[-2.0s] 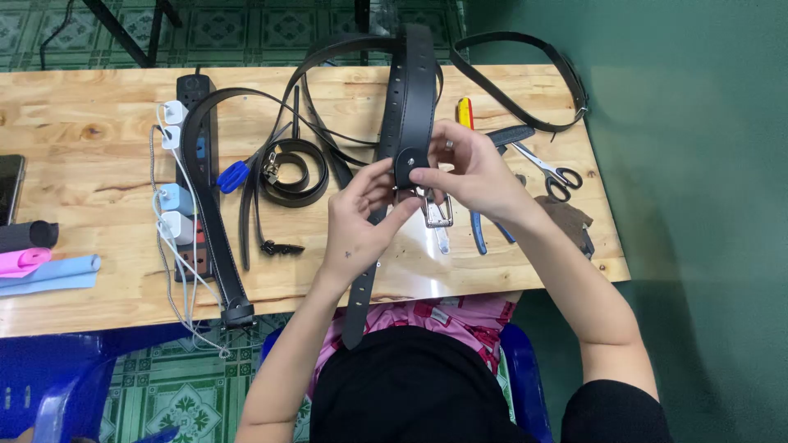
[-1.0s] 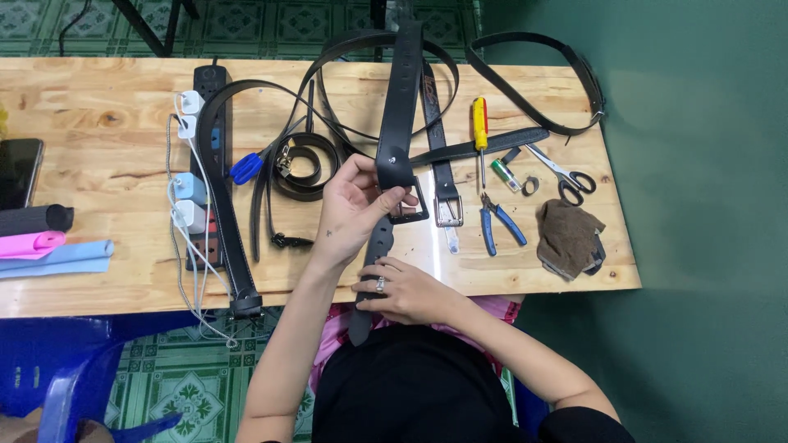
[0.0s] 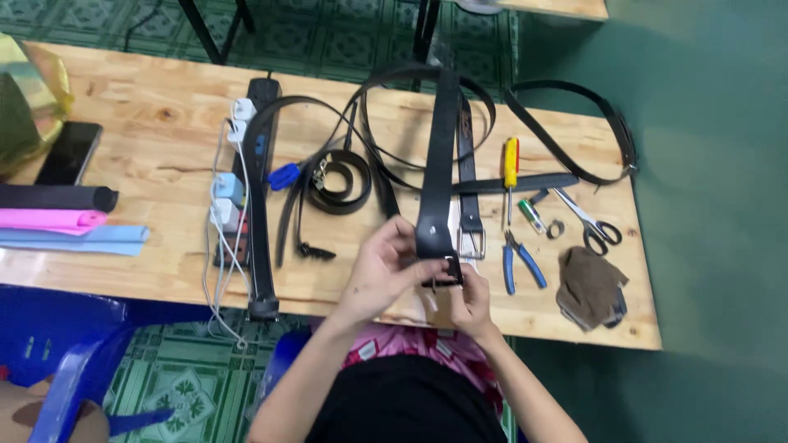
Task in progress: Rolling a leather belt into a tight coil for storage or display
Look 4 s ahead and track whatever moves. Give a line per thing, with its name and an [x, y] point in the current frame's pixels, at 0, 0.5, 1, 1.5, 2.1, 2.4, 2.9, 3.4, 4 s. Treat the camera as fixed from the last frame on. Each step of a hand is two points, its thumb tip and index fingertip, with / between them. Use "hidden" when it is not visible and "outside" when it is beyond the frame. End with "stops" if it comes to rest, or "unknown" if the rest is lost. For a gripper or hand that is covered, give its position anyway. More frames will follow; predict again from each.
black perforated leather belt with silver buckle: [437, 191] [463, 133] [454, 143] [459, 157] [455, 162] [451, 162] [447, 168] [442, 179] [447, 182]
left hand: [444, 265]/[424, 245] [483, 192]/[468, 166] [464, 199]/[462, 171] [469, 204]/[482, 183] [471, 224]/[476, 194] [473, 215]/[475, 186] [472, 214]/[477, 188] [470, 211]/[476, 190] [469, 204]/[470, 185]
right hand: [452, 275]/[442, 274] [489, 208]/[482, 208] [473, 213]/[473, 207] [469, 232]/[497, 213] [464, 228]/[499, 211] [463, 231]/[497, 210] [469, 234]/[500, 211] [461, 227]/[493, 207] [459, 228]/[487, 198]

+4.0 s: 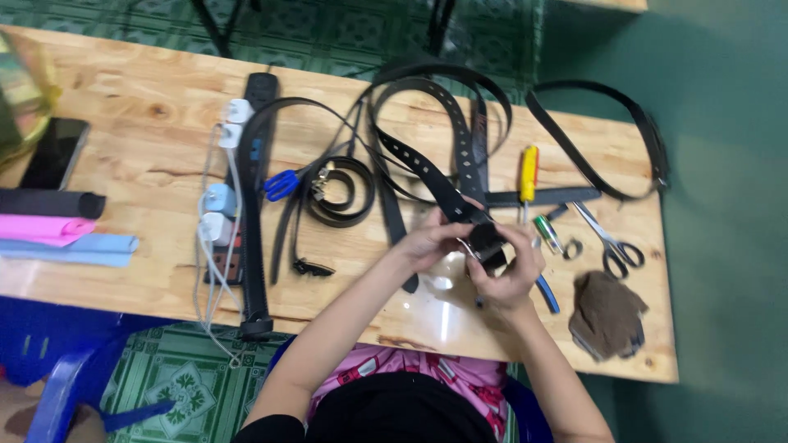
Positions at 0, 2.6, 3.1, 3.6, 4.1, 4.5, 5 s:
black perforated leather belt with silver buckle: [453, 202] [482, 290] [507, 334] [483, 252] [460, 197] [460, 203] [453, 208]
left hand: [477, 226]/[479, 203] [477, 175]/[477, 169] [465, 207]/[469, 193] [455, 200]/[459, 192] [457, 221]/[456, 196] [460, 230]/[454, 190] [462, 237]/[450, 167]

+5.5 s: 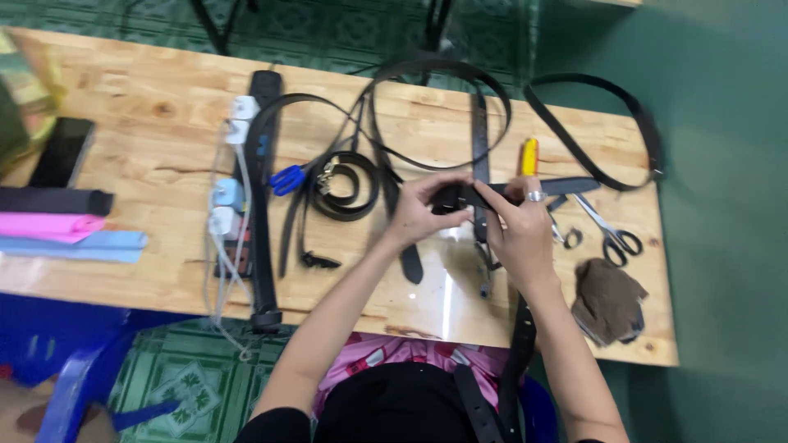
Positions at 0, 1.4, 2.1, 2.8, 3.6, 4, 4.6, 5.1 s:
left hand: [473, 217]/[468, 172] [469, 216]/[466, 172] [470, 204]/[460, 176] [464, 190]/[456, 163] [459, 187]/[470, 190] [466, 202]/[472, 190] [473, 214]/[473, 193] [472, 210]/[471, 192]
right hand: [492, 205]/[480, 184] [483, 208]/[471, 192] [469, 219]/[483, 193] [480, 206]/[489, 203] [480, 206]/[486, 205] stops

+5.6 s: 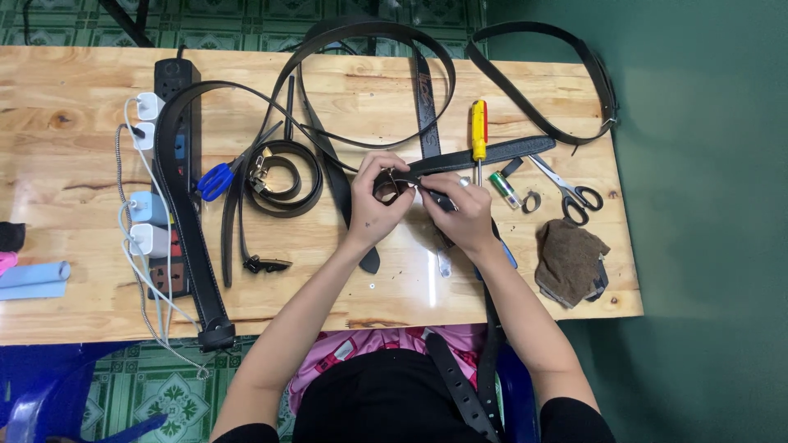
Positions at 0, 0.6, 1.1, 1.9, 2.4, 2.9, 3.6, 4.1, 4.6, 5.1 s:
black perforated leather belt with silver buckle: [399, 183] [400, 191] [400, 192] [389, 185] [386, 186] [385, 186] [372, 198] [380, 200] [425, 211] [427, 231]
left hand: [410, 187]/[406, 168] [415, 192]/[409, 175] [428, 199]/[416, 177] [411, 184]/[401, 173] [406, 188]/[398, 173] [406, 188]/[397, 175] [400, 183]/[394, 186] [388, 179]/[395, 178] [396, 197]/[427, 170] [412, 202]/[412, 195]
right hand: [421, 189]/[419, 187] [422, 188]/[423, 182] [425, 193]/[421, 186] [415, 197]/[408, 175] [404, 202]/[400, 190] [407, 200]/[401, 188] [398, 218]/[392, 196] [380, 228]/[390, 193] [423, 227]/[432, 189] [427, 252]/[423, 206]

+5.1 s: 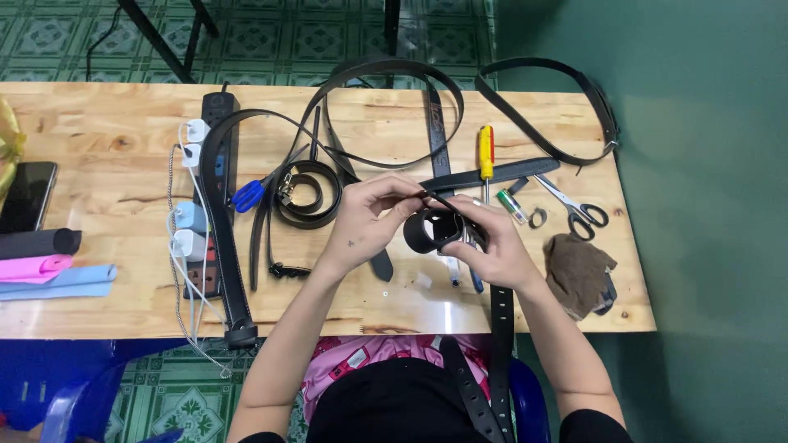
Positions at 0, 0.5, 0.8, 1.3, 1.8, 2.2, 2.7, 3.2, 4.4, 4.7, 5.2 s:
black perforated leather belt with silver buckle: [437, 228] [432, 232] [417, 237] [429, 239] [429, 252] [425, 254] [429, 243] [415, 265] [413, 250] [428, 246] [433, 231]
left hand: [424, 202]/[424, 196] [411, 199]/[412, 195] [400, 203]/[400, 190] [401, 225]/[401, 193] [394, 227]/[397, 211] [390, 230]/[392, 206] [454, 264]/[422, 193] [419, 292]/[415, 244] [429, 274]/[387, 256] [432, 294]/[408, 257] [440, 254]/[419, 251]
right hand: [437, 246]/[434, 206] [416, 253]/[446, 186] [412, 265]/[424, 203] [427, 262]/[431, 214] [428, 280]/[427, 223] [425, 280]/[425, 224] [425, 253]/[435, 220] [430, 285]/[436, 256] [430, 297]/[438, 229] [413, 303]/[441, 227] [438, 253]/[426, 235]

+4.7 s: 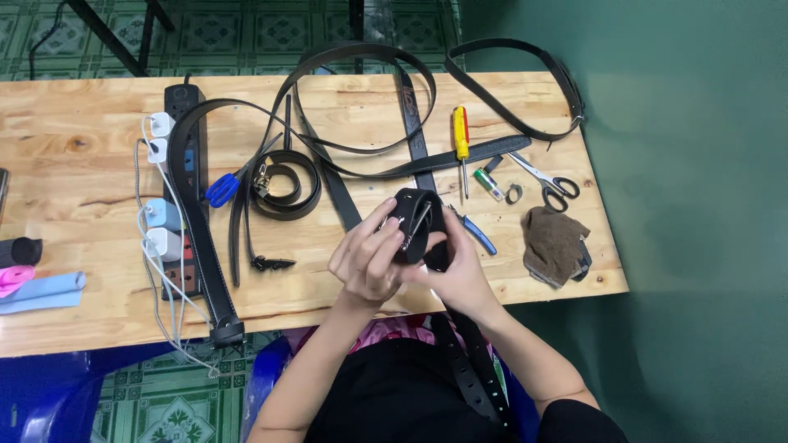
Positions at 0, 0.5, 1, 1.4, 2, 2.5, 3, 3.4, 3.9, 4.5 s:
black perforated leather belt with silver buckle: [416, 224] [420, 208] [427, 200] [428, 198] [418, 195] [387, 169] [385, 182] [387, 186] [390, 193] [385, 185]
left hand: [425, 267]/[399, 233] [430, 229]/[410, 226] [435, 254]/[436, 237] [425, 228]/[422, 197] [428, 212]/[422, 162] [399, 177]/[374, 131] [392, 195]/[382, 153] [393, 200]/[395, 165] [389, 204]/[403, 173] [384, 194]/[395, 162]
right hand: [404, 282]/[427, 206] [425, 232]/[413, 215] [422, 222]/[412, 228] [423, 213]/[417, 214] [424, 217]/[406, 213] [428, 255]/[429, 225] [442, 211]/[447, 194] [424, 178]/[430, 172] [428, 169]/[435, 164] [430, 192]/[438, 185]

